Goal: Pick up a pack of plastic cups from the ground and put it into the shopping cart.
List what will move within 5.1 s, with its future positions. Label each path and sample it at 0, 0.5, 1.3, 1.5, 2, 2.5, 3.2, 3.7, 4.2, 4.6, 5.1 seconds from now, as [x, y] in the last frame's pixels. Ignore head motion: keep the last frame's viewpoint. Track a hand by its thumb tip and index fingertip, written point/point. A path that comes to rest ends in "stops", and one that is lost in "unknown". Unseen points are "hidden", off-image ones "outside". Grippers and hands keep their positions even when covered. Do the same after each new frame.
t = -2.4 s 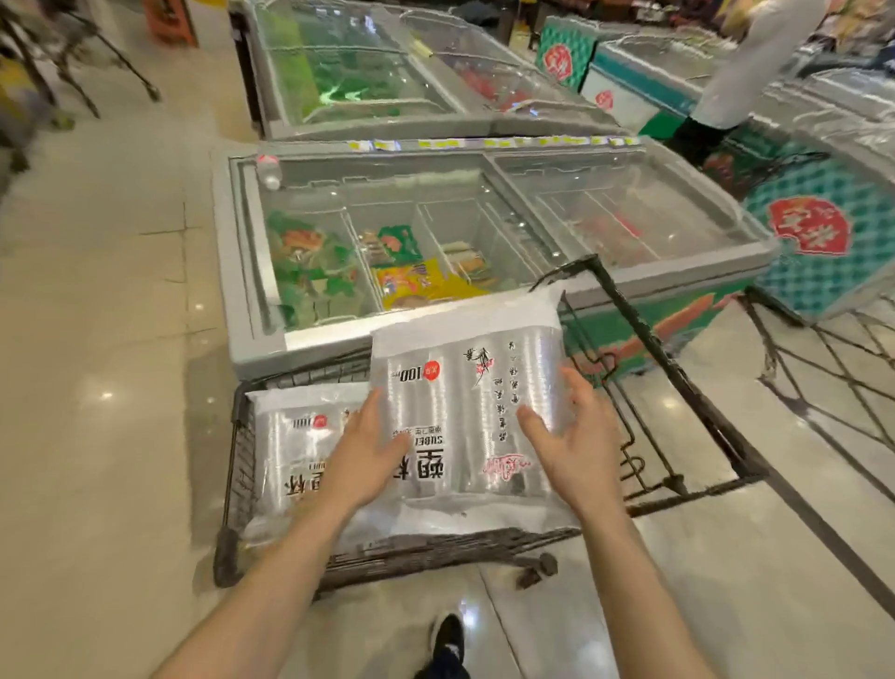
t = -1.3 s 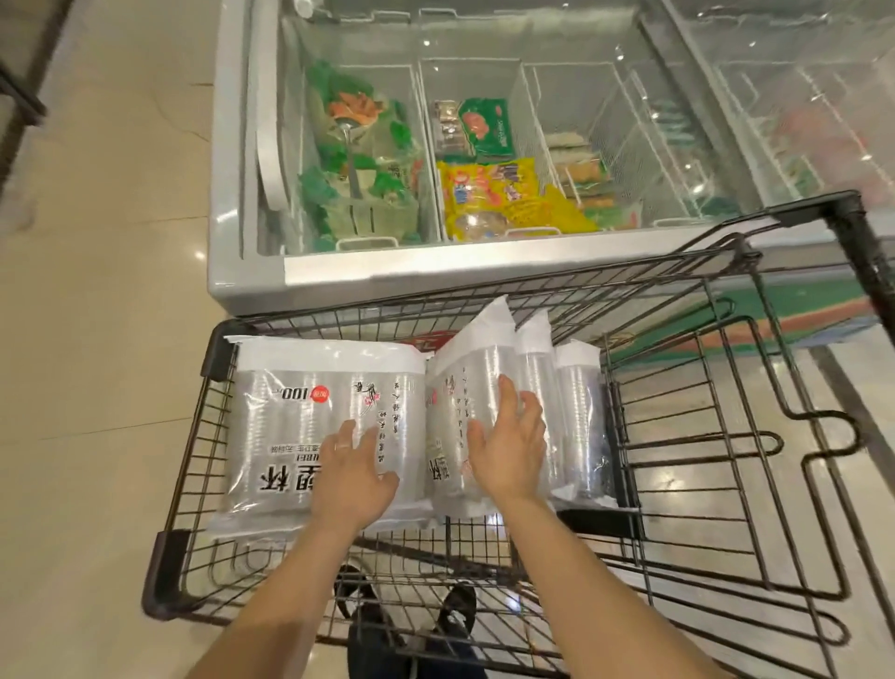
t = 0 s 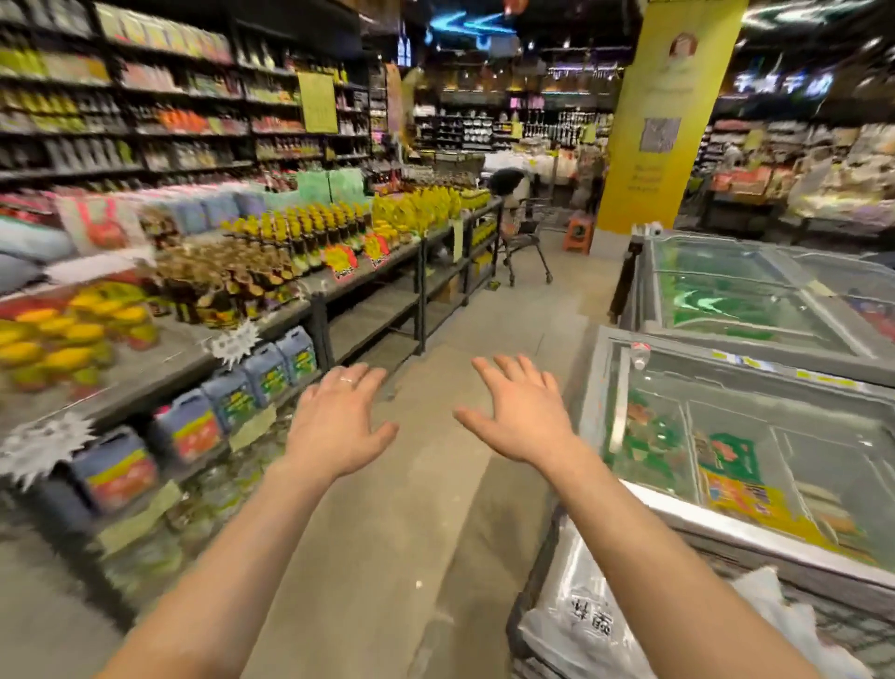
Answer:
left hand: [400, 422]/[384, 367] outside outside outside outside outside outside outside outside outside outside
right hand: [455, 405]/[475, 352] outside outside outside outside outside outside outside outside outside outside

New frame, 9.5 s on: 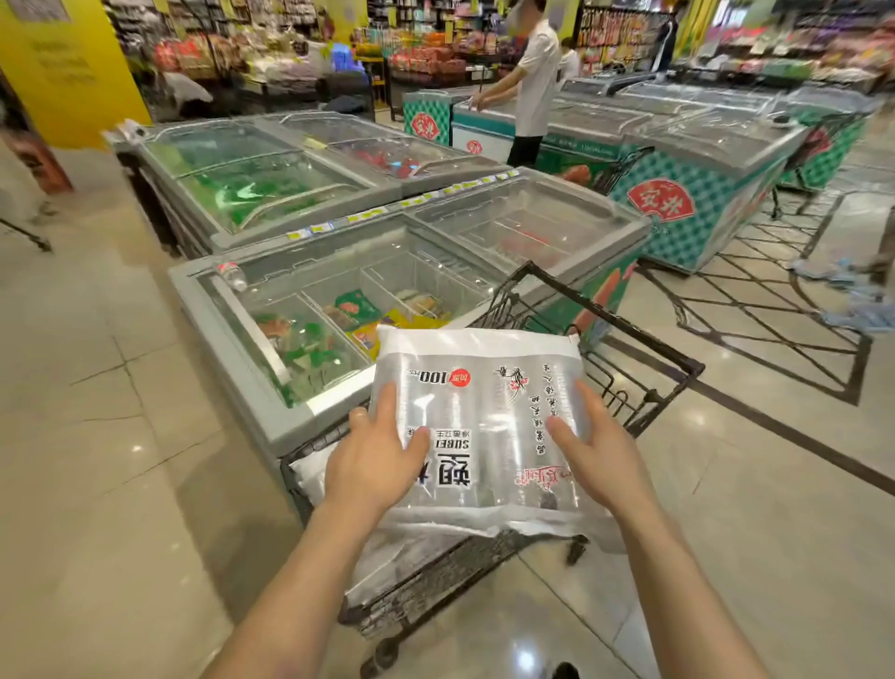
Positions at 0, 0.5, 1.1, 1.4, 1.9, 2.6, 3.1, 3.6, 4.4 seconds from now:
pack of clear plastic cups: [482, 431] [555, 291] [528, 323] [532, 313] [550, 295] hidden hidden hidden hidden
left hand: [422, 420]/[392, 374] [506, 335]/[476, 312] [496, 396]/[472, 392] [497, 392]/[472, 386] [435, 324]/[401, 305] unknown
right hand: [549, 415]/[580, 374] [583, 286]/[593, 256] [536, 337]/[531, 307] [534, 324]/[532, 291] [457, 295]/[447, 270] outside unknown

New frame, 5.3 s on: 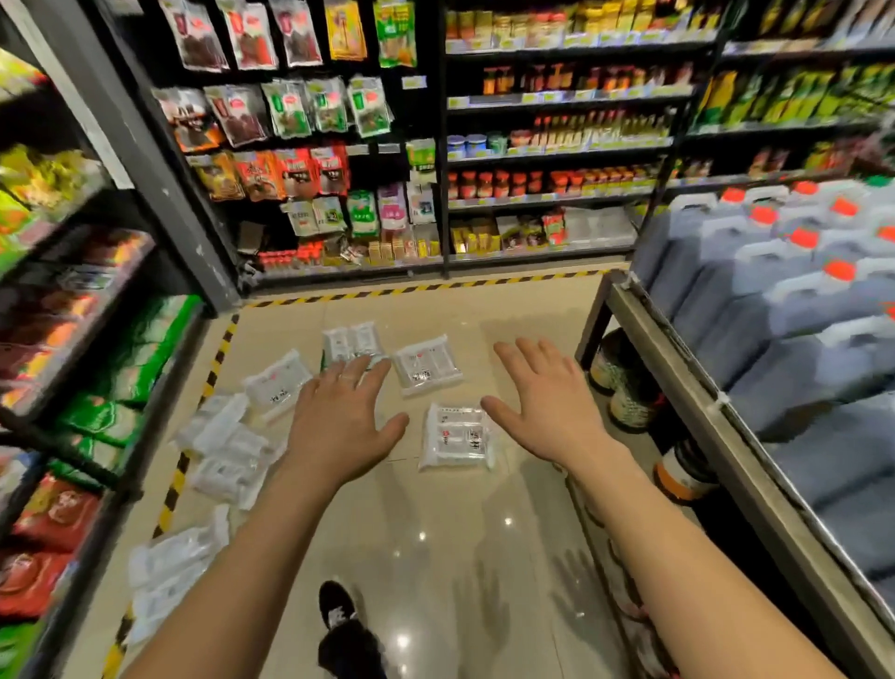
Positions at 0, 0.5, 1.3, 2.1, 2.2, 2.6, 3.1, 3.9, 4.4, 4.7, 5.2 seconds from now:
pack of clear plastic cups: [457, 437] [457, 437] [457, 437] [462, 429] [468, 417] [496, 315] [520, 153] [698, 264] hidden hidden hidden
left hand: [404, 411]/[384, 355] [421, 281]/[433, 257] [472, 343]/[485, 336] [455, 408]/[464, 397] [460, 396]/[468, 384] [481, 296]/[486, 282] [502, 133]/[513, 118] [685, 188]/[739, 139] unknown
right hand: [485, 395]/[501, 339] [460, 296]/[491, 287] [474, 370]/[496, 372] [454, 435]/[474, 444] [461, 425]/[482, 432] [500, 324]/[526, 325] [533, 149]/[571, 143] [730, 269]/[873, 300] unknown

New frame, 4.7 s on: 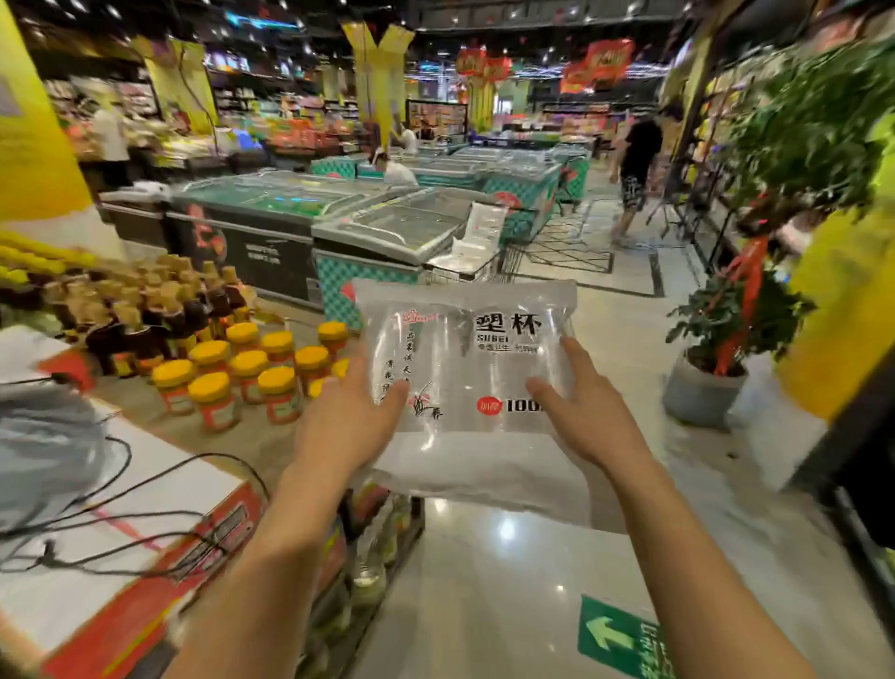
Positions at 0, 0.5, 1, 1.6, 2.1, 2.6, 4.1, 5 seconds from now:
pack of clear plastic cups: [471, 389] [526, 304] [571, 246] [549, 214] [526, 204] [500, 200] [463, 233] hidden
left hand: [405, 376]/[366, 330] [488, 281]/[473, 257] [543, 235]/[527, 222] [529, 208]/[515, 197] [510, 199]/[498, 192] [492, 201]/[479, 194] [450, 230]/[438, 229] [476, 161]/[467, 149]
right hand: [531, 374]/[565, 327] [567, 295]/[598, 273] [600, 235]/[618, 219] [568, 206]/[579, 195] [542, 198]/[546, 192] [510, 196]/[509, 191] [459, 225]/[452, 224] [471, 157]/[457, 147]

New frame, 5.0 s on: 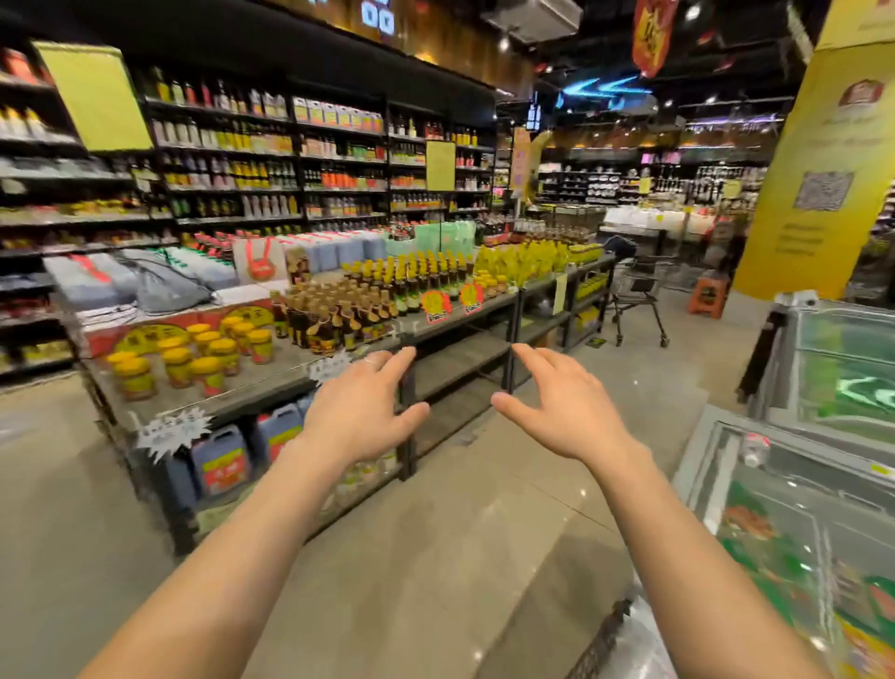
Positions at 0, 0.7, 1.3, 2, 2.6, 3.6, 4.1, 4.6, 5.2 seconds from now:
left hand: [431, 398]/[416, 336] outside outside outside outside outside outside outside outside
right hand: [493, 392]/[515, 340] outside outside outside outside outside outside outside outside

